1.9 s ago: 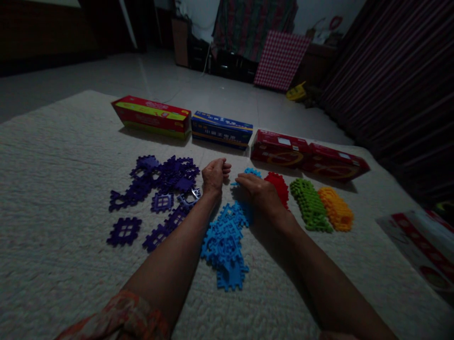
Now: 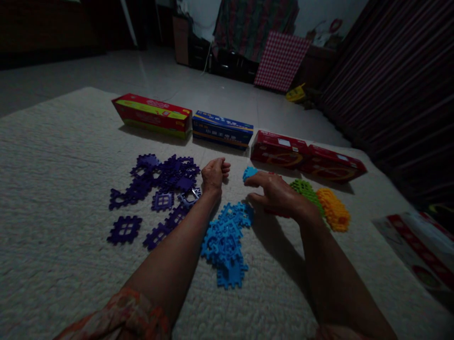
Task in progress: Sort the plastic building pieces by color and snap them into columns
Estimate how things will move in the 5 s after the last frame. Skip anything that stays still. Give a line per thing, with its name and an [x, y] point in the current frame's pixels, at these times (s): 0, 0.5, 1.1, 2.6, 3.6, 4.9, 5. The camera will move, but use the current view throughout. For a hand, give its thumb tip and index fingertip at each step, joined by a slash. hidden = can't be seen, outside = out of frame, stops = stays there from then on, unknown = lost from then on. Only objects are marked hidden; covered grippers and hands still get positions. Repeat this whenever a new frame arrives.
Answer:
light blue building tile: [245, 212] [238, 214] [244, 193] [251, 176] stops
right hand: [252, 194]/[245, 188] [243, 227]/[236, 212] [246, 192]/[240, 191] [251, 184]/[246, 178] unknown

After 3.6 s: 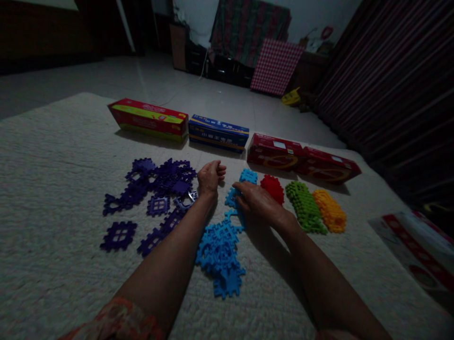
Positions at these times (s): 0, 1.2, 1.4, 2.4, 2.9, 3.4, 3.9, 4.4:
light blue window tile: hidden [230, 198] [229, 198] [249, 176] [249, 176] [249, 176] hidden hidden
light blue open frame tile: [235, 220] [235, 220] [235, 220] [235, 220] [237, 209] [236, 204] [240, 188] [245, 182]

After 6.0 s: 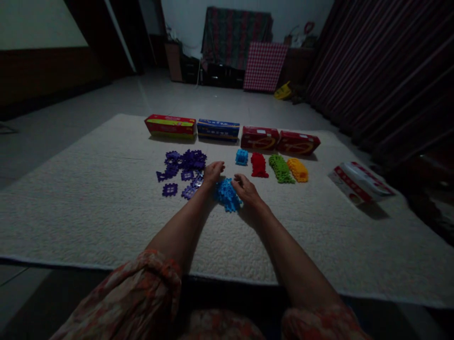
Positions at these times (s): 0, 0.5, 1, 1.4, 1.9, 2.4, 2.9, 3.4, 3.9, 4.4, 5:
bunch of light blue tiles: [228, 195] [229, 190] [230, 177] [227, 178] [228, 180] [227, 181] stops
light blue round-hole tile: hidden hidden hidden hidden hidden hidden [239, 171] [238, 171] [234, 173] [242, 167] [241, 161]
left hand: [222, 162]/[224, 165] [226, 178]/[229, 176] [226, 158]/[228, 160] [218, 154]/[219, 158] [232, 157]/[233, 159] [231, 156]/[233, 157] [234, 163]/[237, 163] [233, 164]/[238, 164] [233, 160]/[237, 160] stops
right hand: [231, 182]/[232, 175] [227, 200]/[231, 178] [230, 183]/[235, 166] [230, 184]/[234, 166] [232, 183]/[234, 166] [234, 178]/[230, 171] [237, 171]/[236, 174] [237, 171]/[235, 175] [238, 171]/[232, 174] [245, 168]/[243, 163] [247, 162]/[240, 158]

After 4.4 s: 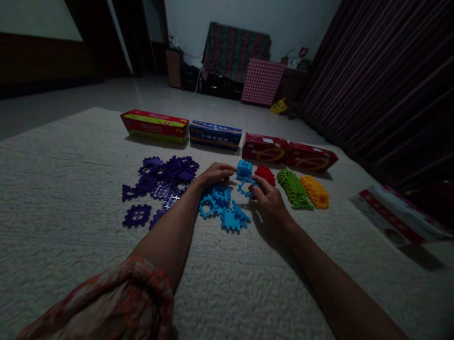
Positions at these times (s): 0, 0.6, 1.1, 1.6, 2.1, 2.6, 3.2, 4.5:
light blue round-hole tile: [247, 187] [245, 177] [241, 173] [240, 180] [244, 171] stops
light blue building tile: hidden hidden hidden hidden [222, 193] [222, 193] [223, 191] [244, 198]
left hand: [233, 174]/[237, 173] [234, 173]/[238, 172] [234, 173]/[237, 174] [238, 178]/[234, 179] [233, 163]/[231, 164] [222, 158]/[222, 156] stops
right hand: [251, 188]/[247, 179] [252, 179]/[242, 172] [246, 174]/[244, 173] [245, 176]/[245, 173] [248, 172]/[248, 171] [241, 177]/[240, 173] [226, 196]/[221, 188] [250, 205]/[239, 193]

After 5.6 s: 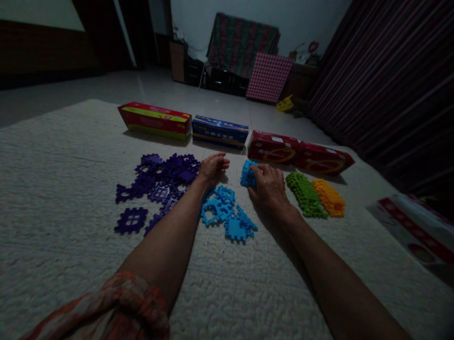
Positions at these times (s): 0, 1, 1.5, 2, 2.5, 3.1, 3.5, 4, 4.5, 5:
light blue cutout tile: [225, 195] [240, 191] [240, 198] [244, 190] [249, 178] [248, 177] [248, 177] [248, 177] [248, 177] hidden
light blue heart-hole tile: [210, 213] [210, 213] [210, 213] [210, 213] [210, 213] [210, 213] [210, 213] [210, 212] [221, 214] [249, 179]
left hand: [225, 159]/[225, 153] [223, 158]/[223, 152] [223, 159]/[223, 152] [224, 159]/[223, 153] [224, 159]/[224, 153] [223, 159]/[223, 153] [218, 156]/[217, 150] stops
right hand: [252, 185]/[249, 168] [243, 186]/[237, 190] [243, 194]/[242, 192] [249, 185]/[248, 185] [254, 178]/[254, 177] [253, 178]/[251, 175] [228, 192]/[226, 194] [215, 207]/[214, 199] [227, 208]/[223, 208] [255, 178]/[251, 175]

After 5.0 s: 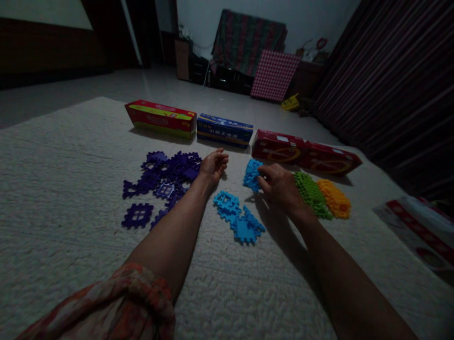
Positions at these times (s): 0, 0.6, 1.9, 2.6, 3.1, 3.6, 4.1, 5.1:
light blue open frame tile: hidden hidden [232, 201] [250, 201] [250, 203] [252, 193] [255, 181] [253, 180]
right hand: [259, 178]/[255, 175] [258, 179]/[254, 176] [230, 207]/[225, 194] [261, 205]/[253, 199] [256, 203]/[262, 206] [258, 193]/[263, 198] [262, 179]/[260, 179] [258, 178]/[256, 178]

